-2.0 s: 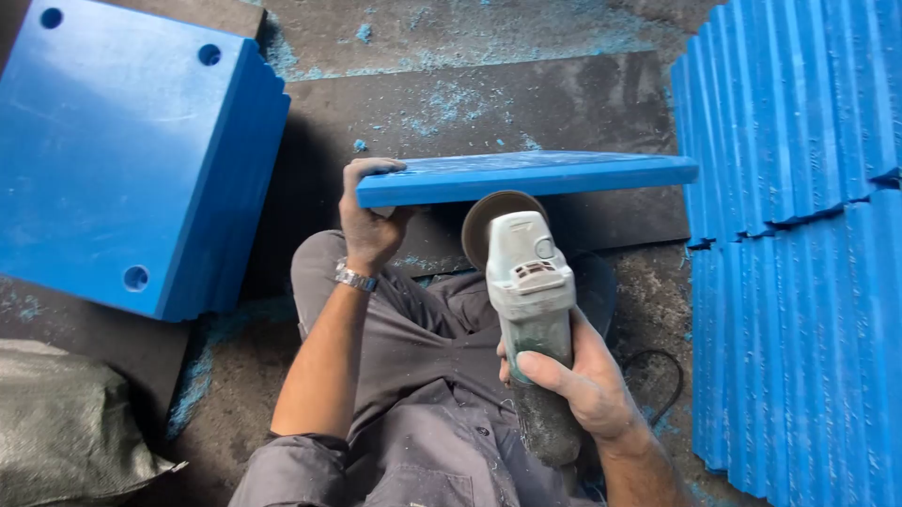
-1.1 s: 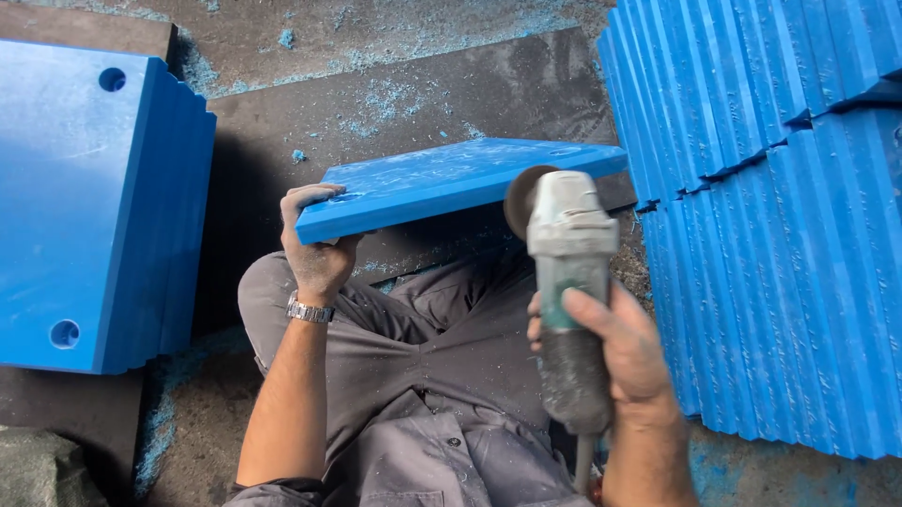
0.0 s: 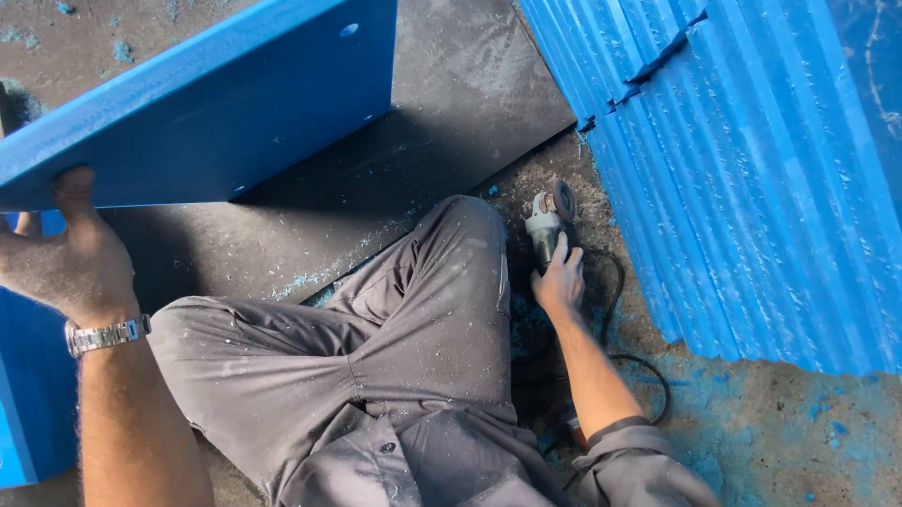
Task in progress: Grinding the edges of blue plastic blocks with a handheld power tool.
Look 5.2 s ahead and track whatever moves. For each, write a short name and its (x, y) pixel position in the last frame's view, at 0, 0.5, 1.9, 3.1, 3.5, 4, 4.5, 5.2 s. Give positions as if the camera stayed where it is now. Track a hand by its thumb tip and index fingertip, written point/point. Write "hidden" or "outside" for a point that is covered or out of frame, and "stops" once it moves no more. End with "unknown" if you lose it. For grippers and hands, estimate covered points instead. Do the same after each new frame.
angle grinder: (548, 235) (545, 218) (508, 221) stops
blue plastic block with corner holes: (211, 106) (227, 114) (332, 219) (50, 300) outside outside outside outside
blue plastic block with corner holes: (877, 77) (877, 77) hidden hidden hidden hidden hidden (878, 133)
left hand: (83, 196)/(42, 179) (74, 208)/(88, 200) (211, 344)/(220, 334) outside outside outside (28, 385)/outside (437, 257)/(438, 243)
right hand: (533, 273)/(566, 232) (527, 252)/(561, 220) (422, 170)/(408, 180) (78, 348)/(74, 317) outside/(28, 348) outside/(32, 358) (70, 332)/(95, 335) (754, 305)/(824, 315)

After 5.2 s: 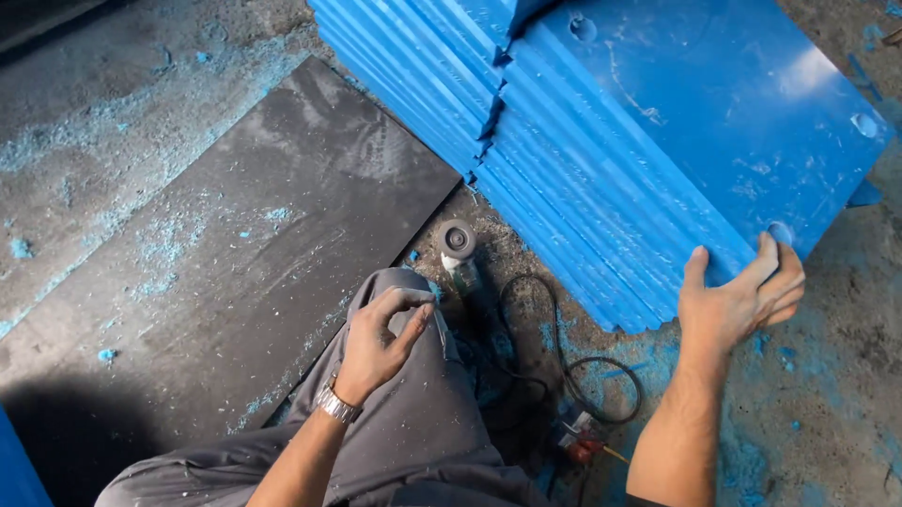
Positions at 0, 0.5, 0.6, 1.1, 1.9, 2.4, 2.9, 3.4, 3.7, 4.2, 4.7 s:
angle grinder: (462, 275) (462, 275) (462, 275) (462, 275) (462, 275) (475, 271) (485, 268) (494, 265) (497, 266) (504, 268) (470, 239)
blue plastic block with corner holes: (719, 106) (741, 133) (736, 153) (761, 252) (285, 307) (247, 324) (229, 309) (230, 298) (227, 308) (234, 314) (232, 315)
left hand: (428, 309)/(425, 298) (526, 224)/(521, 219) (518, 211)/(514, 207) outside (7, 462)/(40, 427) (57, 460)/(96, 438) (265, 299)/(221, 297) (267, 294)/(219, 298) (265, 296)/(221, 299) (276, 302)/(227, 305) (270, 303)/(226, 306)
right hand: (706, 263)/(760, 251) (738, 295)/(756, 265) (721, 310)/(745, 295) (890, 469)/outside (515, 132)/(482, 184) (373, 179)/(372, 207) (392, 172)/(389, 177) (482, 297)/(512, 275) (482, 293)/(510, 273) (494, 287)/(493, 280) (456, 264)/(449, 240)

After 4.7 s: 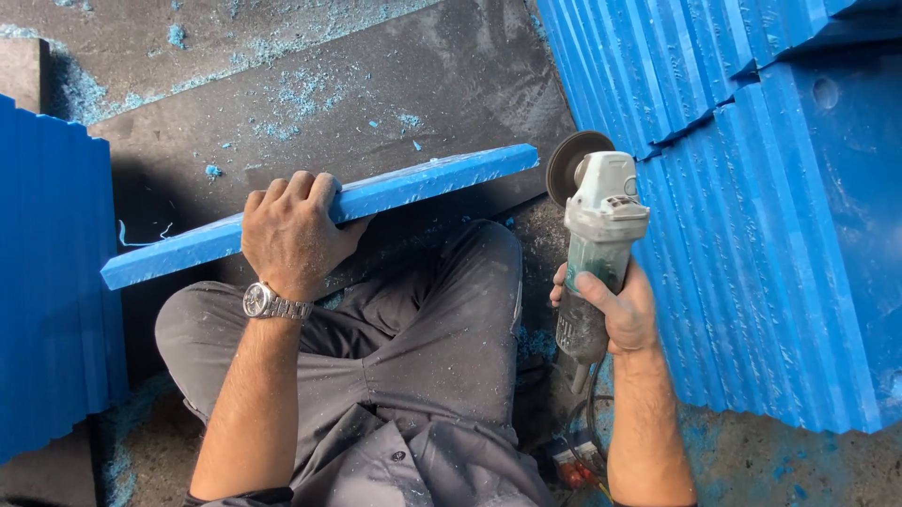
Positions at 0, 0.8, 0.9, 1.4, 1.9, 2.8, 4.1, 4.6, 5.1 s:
angle grinder: (598, 251) (595, 226) (595, 226) (587, 230) (575, 236) (493, 261) (408, 263) (362, 288) (439, 266)
left hand: (367, 213)/(325, 197) (366, 215)/(328, 196) (366, 215)/(330, 198) (365, 217)/(331, 197) (363, 217)/(333, 197) (362, 219)/(333, 194) (222, 248)/(162, 232) (230, 250)/(169, 235) (230, 254)/(164, 237)
right hand: (590, 279)/(579, 242) (577, 245)/(583, 210) (578, 244)/(584, 209) (566, 247)/(571, 220) (550, 253)/(555, 230) (475, 291)/(487, 258) (384, 298)/(402, 263) (334, 322)/(356, 281) (409, 292)/(422, 270)

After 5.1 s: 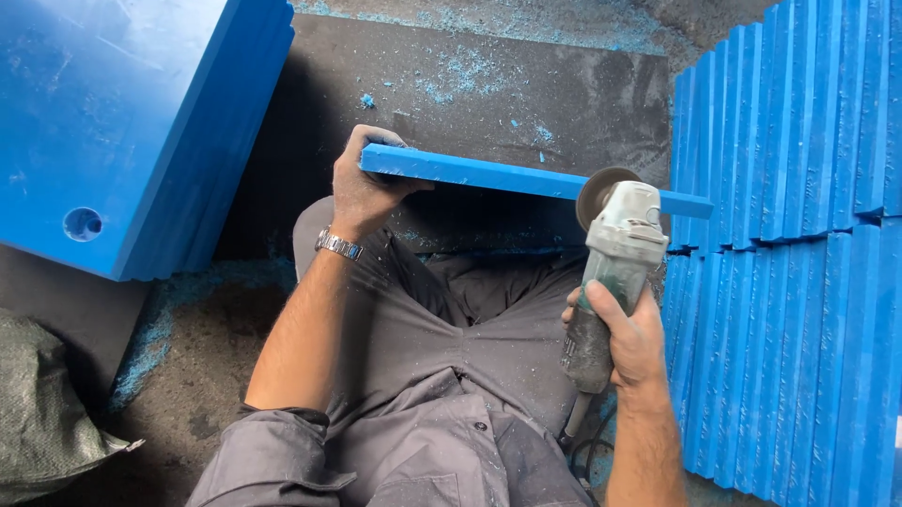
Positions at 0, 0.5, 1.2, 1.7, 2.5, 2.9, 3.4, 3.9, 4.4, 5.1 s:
angle grinder: (613, 279) (599, 280) (524, 260) (436, 251) (438, 252) (550, 287) (461, 292) (732, 338) (741, 383) (728, 378)
blue plastic block with corner holes: (533, 180) (534, 177) (533, 186) (533, 184) (537, 188) (542, 192) (534, 190) (529, 201) (581, 150) (570, 125)
left hand: (431, 183)/(396, 143) (430, 180)/(394, 141) (428, 184)/(394, 149) (420, 175)/(387, 144) (421, 182)/(386, 146) (423, 189)/(394, 154) (421, 193)/(388, 156) (420, 202)/(395, 161) (509, 116)/(486, 73) (704, 149)/(740, 126)
right hand: (592, 288)/(592, 275) (574, 291)/(582, 273) (505, 277)/(510, 253) (428, 278)/(442, 248) (426, 276)/(440, 250) (549, 307)/(529, 277) (457, 307)/(452, 281) (750, 333)/(710, 320) (757, 384)/(717, 368) (734, 389)/(714, 355)

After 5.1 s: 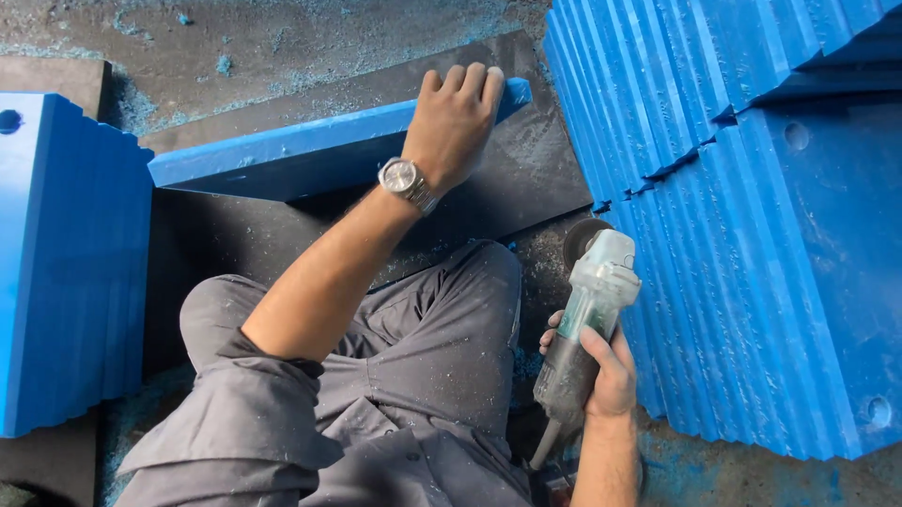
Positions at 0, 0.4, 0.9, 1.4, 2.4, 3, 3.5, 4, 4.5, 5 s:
angle grinder: (589, 321) (598, 296) (607, 247) (596, 247) (564, 259) (525, 269) (597, 265) (521, 284) (535, 270) (457, 292)
blue plastic block with corner holes: (335, 148) (371, 176) (384, 196) (388, 199) (380, 199) (370, 202) (378, 201) (377, 204) (367, 201) (361, 200)
left hand: (476, 117)/(487, 87) (314, 201)/(244, 163) (310, 242)/(251, 218) (315, 252)/(256, 228) (315, 253)/(253, 226) (311, 255)/(246, 228) (313, 255)/(250, 225) (311, 254)/(248, 226) (306, 251)/(245, 220) (295, 246)/(239, 220)
right hand: (590, 332)/(577, 302) (591, 310)/(578, 276) (598, 265)/(591, 230) (582, 265)/(578, 232) (547, 280)/(544, 260) (501, 290)/(508, 263) (587, 270)/(577, 251) (502, 308)/(502, 284) (517, 285)/(515, 259) (435, 318)/(439, 290)

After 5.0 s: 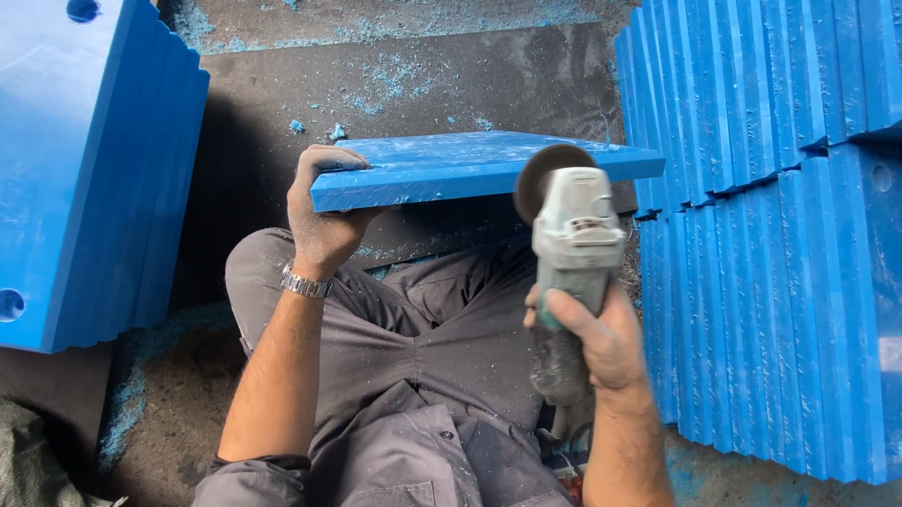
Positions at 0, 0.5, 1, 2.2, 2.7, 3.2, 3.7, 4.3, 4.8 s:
angle grinder: (572, 279) (464, 285) (481, 284) (522, 311) (429, 331) (697, 295) (668, 340) (675, 318) (680, 315)
blue plastic block with corner holes: (479, 166) (485, 169) (480, 168) (469, 171) (478, 171) (485, 185) (478, 130) (377, 100) (434, 135)
left hand: (398, 202)/(354, 164) (380, 193)/(353, 165) (392, 204)/(354, 168) (391, 210)/(355, 178) (393, 214)/(354, 179) (390, 213)/(360, 183) (382, 156)/(345, 116) (546, 81)/(541, 20) (581, 151)/(588, 119)
right hand: (552, 301)/(544, 273) (444, 322)/(457, 272) (455, 315)/(470, 269) (509, 336)/(500, 295) (421, 365)/(418, 306) (715, 296)/(673, 280) (667, 347)/(658, 320) (669, 344)/(661, 299) (674, 340)/(663, 289)

